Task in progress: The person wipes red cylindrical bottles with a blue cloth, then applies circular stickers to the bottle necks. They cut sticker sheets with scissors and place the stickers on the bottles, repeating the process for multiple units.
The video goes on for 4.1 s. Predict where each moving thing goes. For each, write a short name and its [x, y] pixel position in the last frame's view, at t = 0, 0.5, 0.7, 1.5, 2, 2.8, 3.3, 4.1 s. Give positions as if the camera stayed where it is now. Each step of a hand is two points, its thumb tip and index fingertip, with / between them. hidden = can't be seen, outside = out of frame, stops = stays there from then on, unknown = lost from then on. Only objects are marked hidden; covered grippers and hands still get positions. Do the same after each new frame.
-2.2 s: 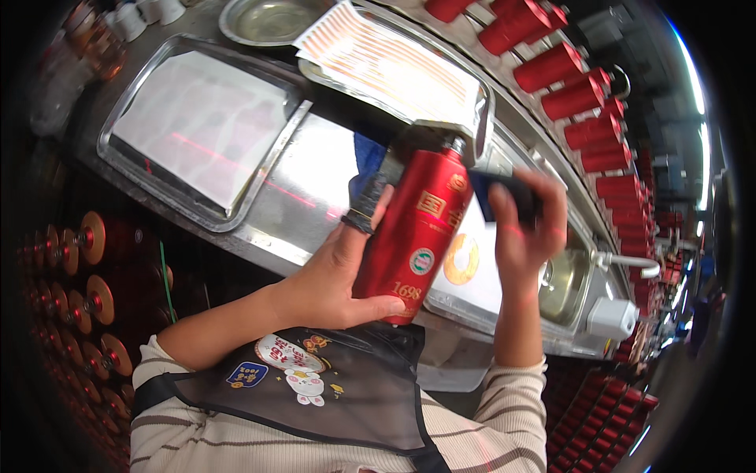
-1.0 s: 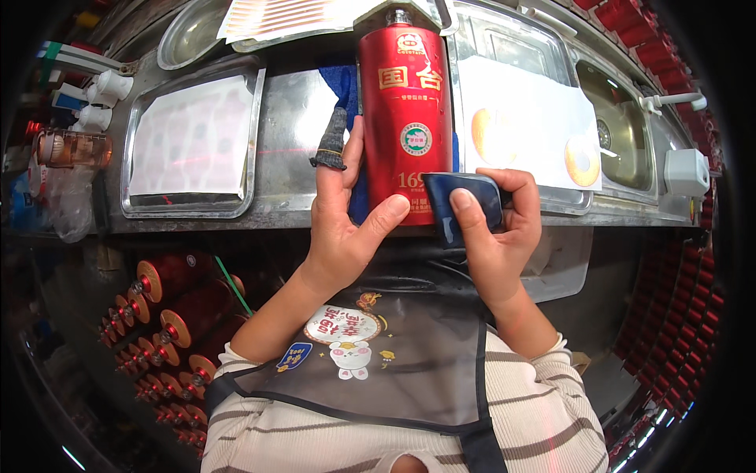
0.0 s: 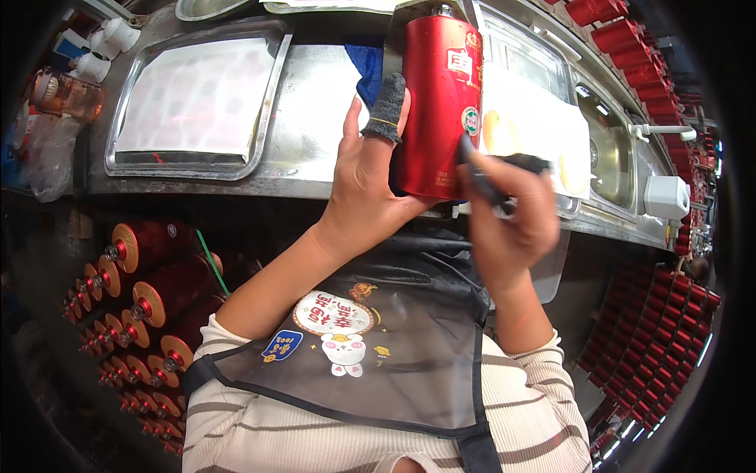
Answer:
dark blue squeegee: [484, 180] [474, 149] [478, 9] [510, 54] [440, 126] [475, 205] [504, 184] [531, 87]
left hand: [437, 190]/[410, 91] [442, 193]/[403, 92] [439, 195]/[409, 99] [421, 203]/[393, 115] [416, 203]/[384, 115] [405, 162]/[382, 116] [258, 6]/[235, 9] outside
right hand: [465, 192]/[468, 169] [463, 148]/[467, 126] [471, 15]/[478, 4] [500, 59]/[514, 61] [449, 150]/[450, 133] [472, 196]/[492, 197] [504, 175]/[520, 154] [506, 22]/[498, 12]

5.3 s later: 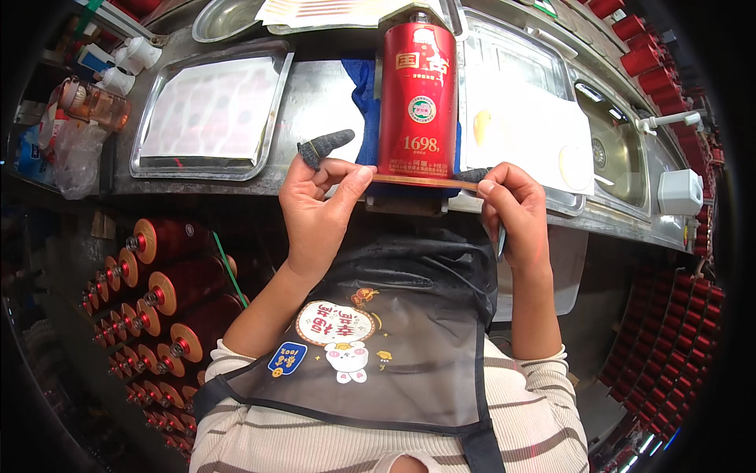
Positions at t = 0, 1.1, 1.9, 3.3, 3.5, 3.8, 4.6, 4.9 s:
dark blue squeegee: [500, 240] [482, 240] [461, 243] [468, 246] [470, 245] [474, 243] [461, 242] [459, 239]
thin gold decal strip: [423, 181] [412, 184] [416, 186] [422, 186] [426, 185] [432, 179] [423, 180] [408, 176]
left hand: [366, 170]/[348, 140] [359, 159]/[346, 121] [404, 173]/[376, 119] [376, 170]/[368, 126] [399, 173]/[382, 132] [381, 165]/[379, 131] [402, 218]/[378, 210] [418, 220]/[412, 187]
right hand: [481, 185]/[486, 196] [466, 178]/[467, 191] [438, 181]/[454, 185] [448, 185]/[466, 183] [455, 175]/[465, 176] [460, 172]/[468, 173] [443, 177]/[464, 181] [443, 176]/[459, 180]

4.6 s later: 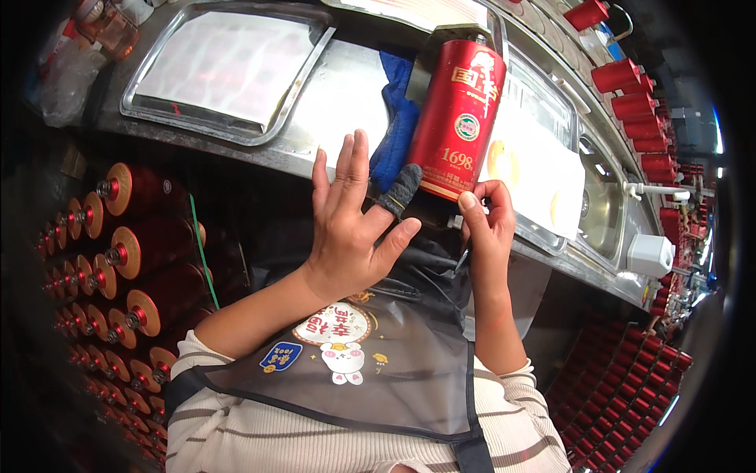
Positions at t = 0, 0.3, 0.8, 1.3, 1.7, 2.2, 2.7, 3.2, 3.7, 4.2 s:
dark blue squeegee: [462, 259] [459, 255] [467, 260] [474, 266] [480, 270] [483, 270] [481, 267] stops
left hand: [413, 224]/[386, 210] [428, 229]/[432, 196] [437, 199]/[432, 171] [393, 211]/[403, 180] [412, 210]/[443, 195] [413, 206]/[418, 159] [404, 207]/[426, 190] [429, 201]/[442, 152] [404, 205]/[428, 182] [425, 198]/[440, 153]
right hand: [460, 194]/[476, 201] [460, 193]/[471, 200] [469, 212]/[475, 214] [483, 214]/[489, 223] [475, 210]/[481, 217] [472, 210]/[475, 216] [473, 207]/[476, 215] [467, 211]/[468, 214] [475, 207]/[475, 215] [468, 208]/[468, 212]

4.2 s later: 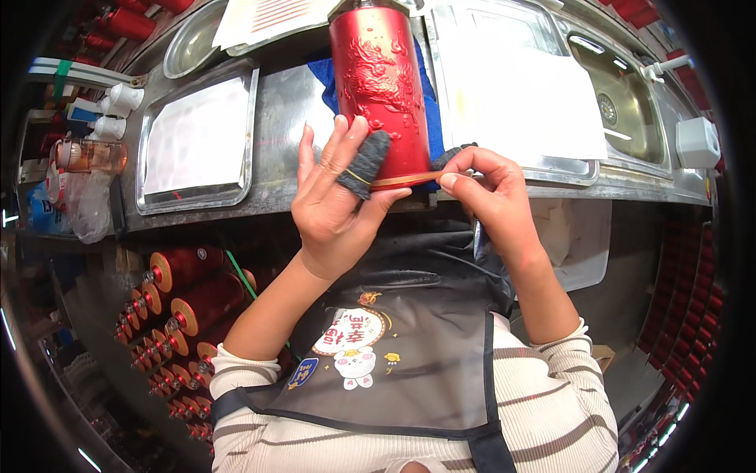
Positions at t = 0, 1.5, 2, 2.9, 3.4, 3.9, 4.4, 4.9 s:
dark blue squeegee: [480, 240] [435, 248] [448, 258] [418, 245] [416, 252] [416, 251] [417, 250] hidden
thin gold decal strip: [406, 180] [394, 183] [404, 182] [397, 187] [391, 190] [391, 189] [392, 189] [403, 187]
left hand: [396, 188]/[379, 142] [381, 211]/[370, 190] [399, 184]/[384, 132] [376, 212]/[364, 179] [369, 216]/[357, 187] [363, 216]/[353, 187] [368, 213]/[359, 184] [365, 212]/[363, 185]
right hand: [445, 180]/[448, 183] [405, 177]/[441, 160] [431, 194]/[437, 168] [403, 182]/[431, 148] [393, 182]/[425, 149] [390, 186]/[423, 146] [407, 180]/[423, 148] [388, 181]/[424, 144]

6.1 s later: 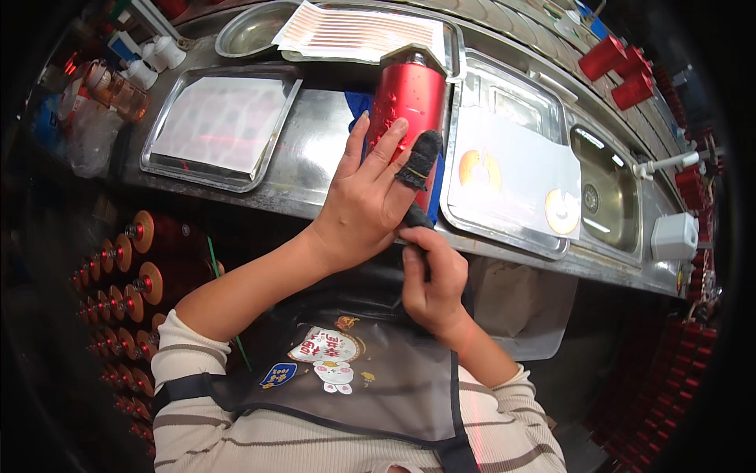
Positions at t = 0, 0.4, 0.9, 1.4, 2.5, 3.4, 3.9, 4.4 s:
red bottle with gold lettering: [406, 136] [405, 140] [408, 136] [399, 133] outside [239, 463] [236, 463] hidden
dark blue squeegee: hidden [438, 265] [430, 270] [355, 227] hidden hidden hidden [410, 177]
left hand: [410, 203]/[417, 167] [400, 222]/[383, 169] [400, 215]/[378, 177] [295, 140]/[308, 106] outside [227, 471]/outside [227, 472]/outside [128, 302]/[107, 283]
right hand: [406, 246]/[404, 233] [424, 254]/[425, 239] [419, 257]/[417, 239] [373, 263]/[365, 253] [294, 319]/[200, 350] [296, 183]/[233, 153] [339, 218]/[296, 169] [425, 175]/[418, 145]

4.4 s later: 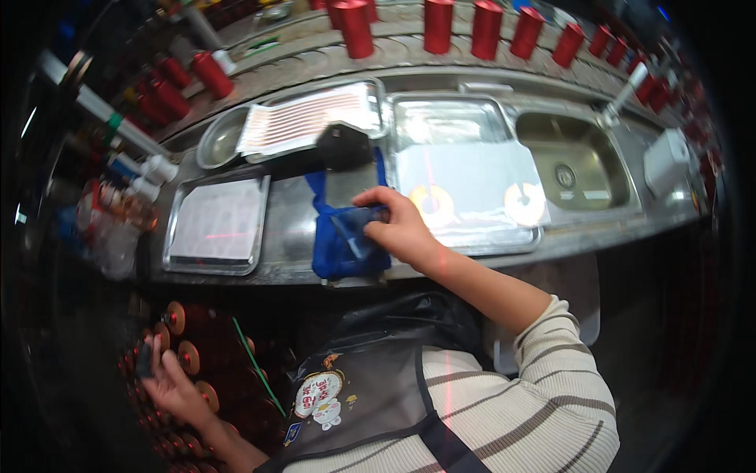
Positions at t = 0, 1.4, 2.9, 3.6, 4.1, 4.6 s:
sheet of gold ring decals: outside outside outside [508, 458] [517, 459] [507, 445]
black-handled scissors: outside outside [560, 472] outside outside outside
left hand: [165, 360]/[148, 348] [534, 324]/[541, 310] [532, 411]/[536, 392] [535, 410]/[537, 390] [562, 432]/[562, 429] [552, 417]/[558, 406]
right hand: [366, 225]/[356, 203] [536, 434]/[541, 441] outside outside outside [546, 469]/outside

